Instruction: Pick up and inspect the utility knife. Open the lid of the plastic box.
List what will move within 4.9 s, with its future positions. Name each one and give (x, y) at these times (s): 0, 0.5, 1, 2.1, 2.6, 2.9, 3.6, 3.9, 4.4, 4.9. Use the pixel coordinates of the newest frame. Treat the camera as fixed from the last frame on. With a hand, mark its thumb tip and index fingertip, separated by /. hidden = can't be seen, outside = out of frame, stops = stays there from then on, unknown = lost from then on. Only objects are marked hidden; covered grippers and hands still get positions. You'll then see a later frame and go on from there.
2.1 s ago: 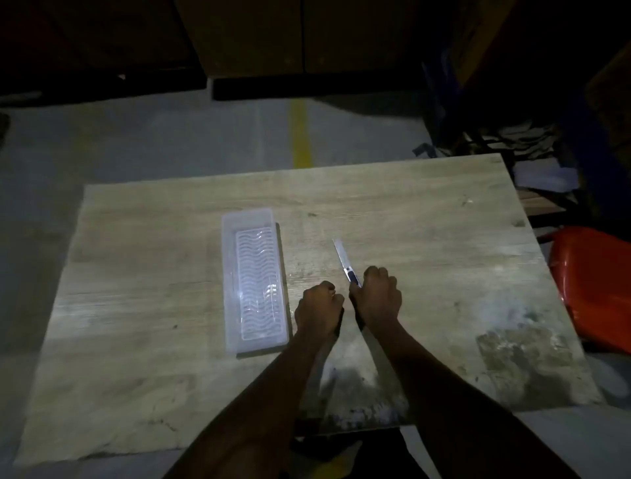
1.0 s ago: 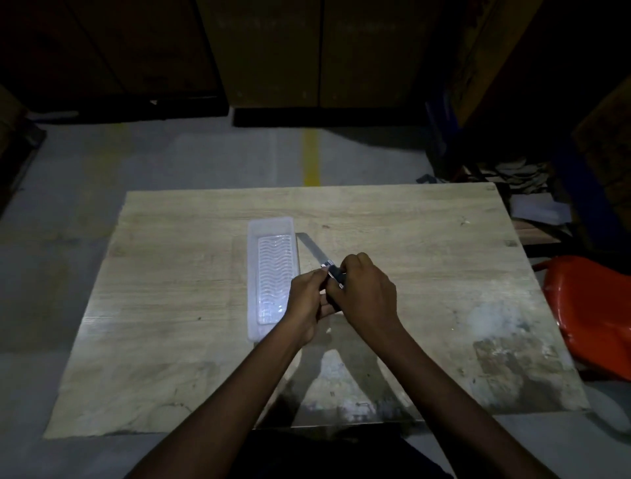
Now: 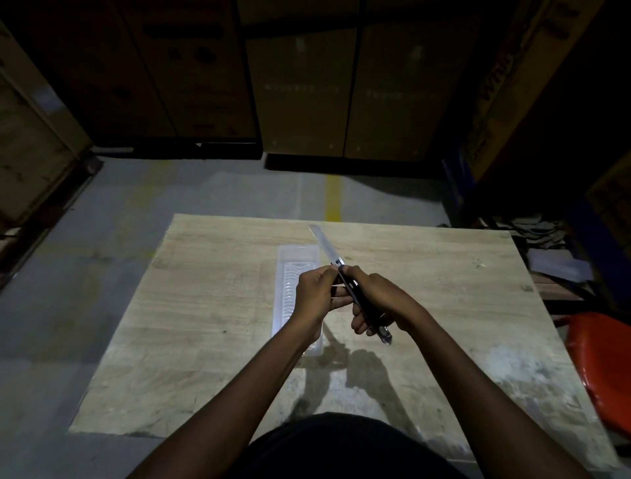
silver and black utility knife: (361, 299) (345, 288) (352, 292) (343, 277) (347, 276) (352, 280) (378, 324) (385, 326) (387, 327) (382, 327)
left hand: (336, 270)/(352, 277) (323, 260)/(339, 261) (327, 259)/(342, 262) (335, 277)/(340, 251) (337, 273)/(341, 252) (336, 267)/(349, 259) (283, 328)/(279, 319) (279, 332)/(275, 321) (274, 332)/(271, 323) (271, 332)/(281, 334)
right hand: (342, 266)/(351, 312) (345, 281)/(346, 311) (362, 305)/(359, 320) (359, 300)/(354, 283) (356, 296)/(356, 289) (360, 298)/(354, 297) (385, 337)/(383, 332) (390, 341)/(389, 340) (398, 344)/(397, 341) (321, 332)/(322, 313)

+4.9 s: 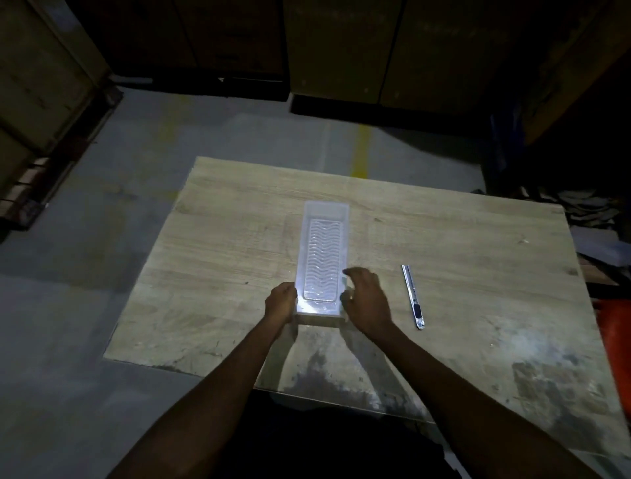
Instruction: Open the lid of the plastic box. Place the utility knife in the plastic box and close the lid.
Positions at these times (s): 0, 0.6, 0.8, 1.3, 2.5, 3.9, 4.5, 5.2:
silver and black utility knife: (413, 296) (413, 296) (413, 296) (413, 296) (413, 296) (412, 293) (375, 254) (305, 295)
clear plastic box with hinged lid: (322, 260) (324, 277) (325, 279) (325, 279) (299, 279) (294, 277) (295, 292) (285, 291)
left hand: (293, 289)/(304, 293) (309, 324)/(311, 324) (304, 310)/(312, 317) (306, 303)/(317, 315) (281, 308)/(279, 309) (274, 291)/(274, 294) (282, 305)/(282, 308) (285, 305)/(283, 309)
right hand: (345, 296)/(347, 276) (308, 354)/(330, 311) (309, 337)/(323, 298) (309, 336)/(317, 305) (372, 291)/(369, 273) (406, 290)/(417, 293) (366, 252)/(375, 248) (298, 299)/(311, 291)

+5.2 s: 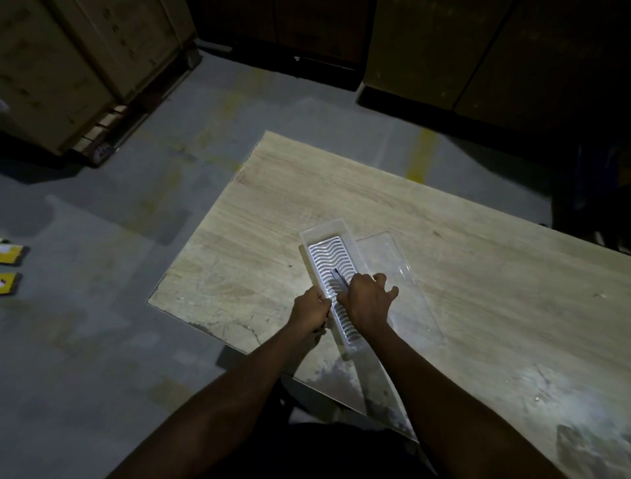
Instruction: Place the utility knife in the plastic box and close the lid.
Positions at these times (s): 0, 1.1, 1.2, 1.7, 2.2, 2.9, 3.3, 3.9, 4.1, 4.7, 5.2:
silver and black utility knife: (350, 293) (357, 304) stops
clear plastic box with hinged lid: (340, 286) (343, 288) (344, 288) (345, 287) (348, 287) (347, 281) (350, 283) (346, 285) (350, 287) (350, 286) (353, 277)
left hand: (328, 298)/(325, 301) (329, 300)/(327, 303) (328, 301)/(327, 303) (329, 303)/(328, 298) (331, 302)/(330, 297) (334, 295)/(329, 292) (334, 301)/(330, 298) (344, 330)/(337, 316) (354, 351)/(346, 331) (355, 348)/(343, 328) (334, 336)/(328, 314)
right hand: (341, 295)/(355, 290) (379, 281)/(390, 277) (407, 286)/(415, 282) (429, 339)/(441, 330) (390, 286)/(386, 272) (341, 325)/(340, 307) (359, 344)/(350, 327) (382, 327)/(376, 309) (394, 319)/(392, 300) (395, 322)/(396, 300) (385, 322)/(388, 296)

